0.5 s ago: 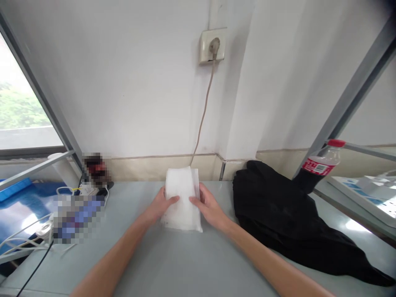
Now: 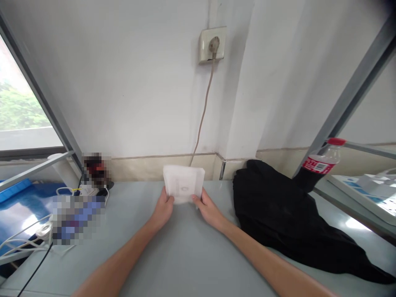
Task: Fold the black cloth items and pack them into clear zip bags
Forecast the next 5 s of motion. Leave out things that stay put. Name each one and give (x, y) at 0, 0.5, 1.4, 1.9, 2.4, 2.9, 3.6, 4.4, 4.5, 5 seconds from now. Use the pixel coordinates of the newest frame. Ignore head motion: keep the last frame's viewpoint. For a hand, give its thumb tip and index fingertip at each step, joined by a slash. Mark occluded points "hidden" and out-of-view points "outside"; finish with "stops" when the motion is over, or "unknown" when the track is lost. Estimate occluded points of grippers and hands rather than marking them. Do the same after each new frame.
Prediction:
pile of black cloths: (288, 221) (288, 221) (288, 221) (282, 216) (234, 230) (233, 224) (268, 224) (276, 224) stops
stack of clear zip bags: (184, 184) (166, 188) (136, 195) stops
right hand: (191, 193)/(190, 188) (188, 202)/(187, 198) (204, 187)/(200, 185) (267, 192)/(282, 191) (223, 200)/(231, 191) (209, 192)/(211, 181) (243, 190)/(243, 182) (254, 176)/(256, 178) (253, 176)/(257, 175) (261, 175)/(260, 173)

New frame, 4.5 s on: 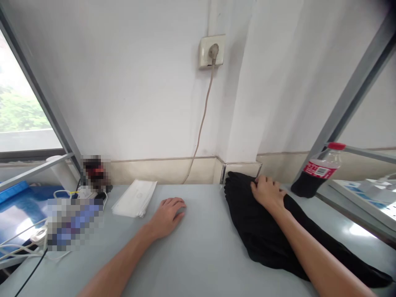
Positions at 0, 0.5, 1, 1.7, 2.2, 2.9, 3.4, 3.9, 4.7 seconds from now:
black cloth item: hidden hidden (271, 221) (270, 217) (239, 210) (190, 238) (195, 224) (190, 211) (192, 244)
right hand: (254, 180)/(258, 179) (261, 178)/(260, 177) (261, 173)/(266, 169) (265, 174)/(266, 168) (231, 203)/(232, 204) (202, 199)/(209, 201) (207, 207)/(205, 207) (206, 229)/(199, 196) (206, 204)/(203, 199)

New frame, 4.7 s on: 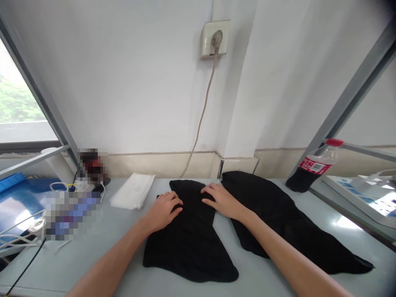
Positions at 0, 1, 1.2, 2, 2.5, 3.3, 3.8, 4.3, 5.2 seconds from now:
black cloth item: (189, 236) (184, 251) (183, 249) (188, 243) (194, 216) (186, 195) (187, 198) (189, 206) (200, 219)
left hand: (182, 206)/(184, 205) (178, 203)/(177, 201) (172, 192)/(172, 192) (187, 208)/(185, 208) (177, 195)/(176, 207) (173, 192)/(175, 196) (170, 186)/(170, 185) (169, 196)/(167, 187) (183, 197)/(183, 192)
right hand: (203, 198)/(200, 193) (200, 207)/(204, 203) (200, 202)/(206, 203) (202, 207)/(210, 217) (199, 198)/(197, 197) (201, 211)/(198, 203) (201, 194)/(197, 188) (202, 198)/(202, 192) (193, 208)/(199, 206)

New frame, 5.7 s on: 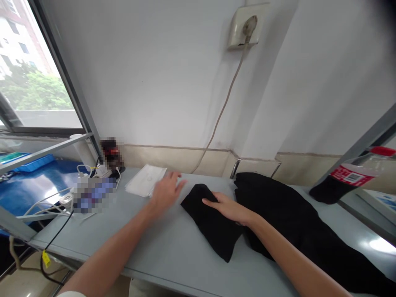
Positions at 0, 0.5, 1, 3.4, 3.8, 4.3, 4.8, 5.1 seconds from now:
black cloth item: (212, 221) (211, 206) (214, 216) (220, 223) (218, 229) (201, 192) (197, 173) (212, 179)
clear ROCKBROS zip bag: hidden (147, 176) (176, 188) (189, 200) (196, 199) (181, 178) (177, 174) (189, 185)
left hand: (183, 181)/(180, 178) (156, 176)/(157, 179) (183, 199)/(184, 202) (191, 183)/(186, 181) (199, 199)/(198, 197) (187, 182)/(184, 181) (181, 174)/(179, 173) (192, 186)/(191, 183)
right hand: (201, 199)/(197, 201) (208, 187)/(207, 188) (204, 194)/(199, 193) (203, 192)/(198, 189) (199, 200)/(196, 194) (202, 194)/(202, 186) (212, 178)/(203, 192) (212, 179)/(209, 184)

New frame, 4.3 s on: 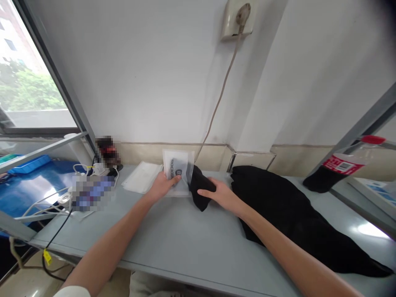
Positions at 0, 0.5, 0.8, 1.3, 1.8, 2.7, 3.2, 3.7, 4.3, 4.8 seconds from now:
black cloth item: (198, 186) (194, 168) (208, 173) (212, 176) (205, 186) (202, 195) (201, 189) (193, 185) (195, 192) (191, 184)
clear ROCKBROS zip bag: (178, 173) (174, 170) (186, 179) (192, 187) (191, 192) (198, 192) (197, 188) (188, 184) (193, 191) (188, 184)
left hand: (184, 177)/(181, 176) (178, 170)/(176, 168) (189, 181)/(188, 178) (189, 179)/(192, 183) (182, 174)/(187, 179) (196, 186)/(197, 182) (195, 182)/(189, 175) (191, 179)/(185, 175) (194, 182)/(192, 179) (191, 179)/(187, 174)
right hand: (198, 188)/(198, 180) (208, 172)/(200, 186) (208, 174)/(205, 178) (206, 178)/(204, 176) (204, 180)/(203, 179) (197, 189)/(194, 184) (199, 182)/(198, 176) (200, 184)/(206, 181) (201, 193)/(195, 175) (201, 187)/(195, 174)

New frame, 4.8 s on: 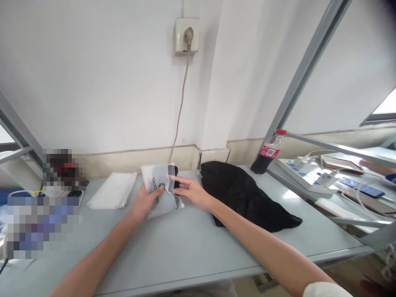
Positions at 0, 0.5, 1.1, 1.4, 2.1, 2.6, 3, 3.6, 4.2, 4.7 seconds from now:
black cloth item: (165, 189) (167, 199) (165, 198) (167, 202) (171, 183) (174, 211) (172, 199) (178, 231) (176, 231) (171, 222)
clear ROCKBROS zip bag: (161, 190) (167, 196) (165, 195) (168, 199) (171, 181) (174, 209) (172, 196) (176, 231) (175, 231) (170, 222)
left hand: (164, 185)/(160, 180) (162, 182)/(162, 182) (163, 183)/(162, 183) (164, 184)/(165, 186) (147, 175)/(152, 179) (163, 194)/(147, 197) (157, 182)/(152, 183) (174, 201)/(172, 206) (173, 199)/(171, 207) (171, 193)/(169, 200)
right hand: (173, 190)/(167, 179) (174, 206)/(164, 188) (173, 195)/(167, 178) (175, 207)/(164, 183) (186, 177)/(186, 174) (183, 188)/(187, 190) (183, 178)/(184, 179) (174, 190)/(179, 194) (173, 194)/(175, 198) (172, 189)/(179, 192)

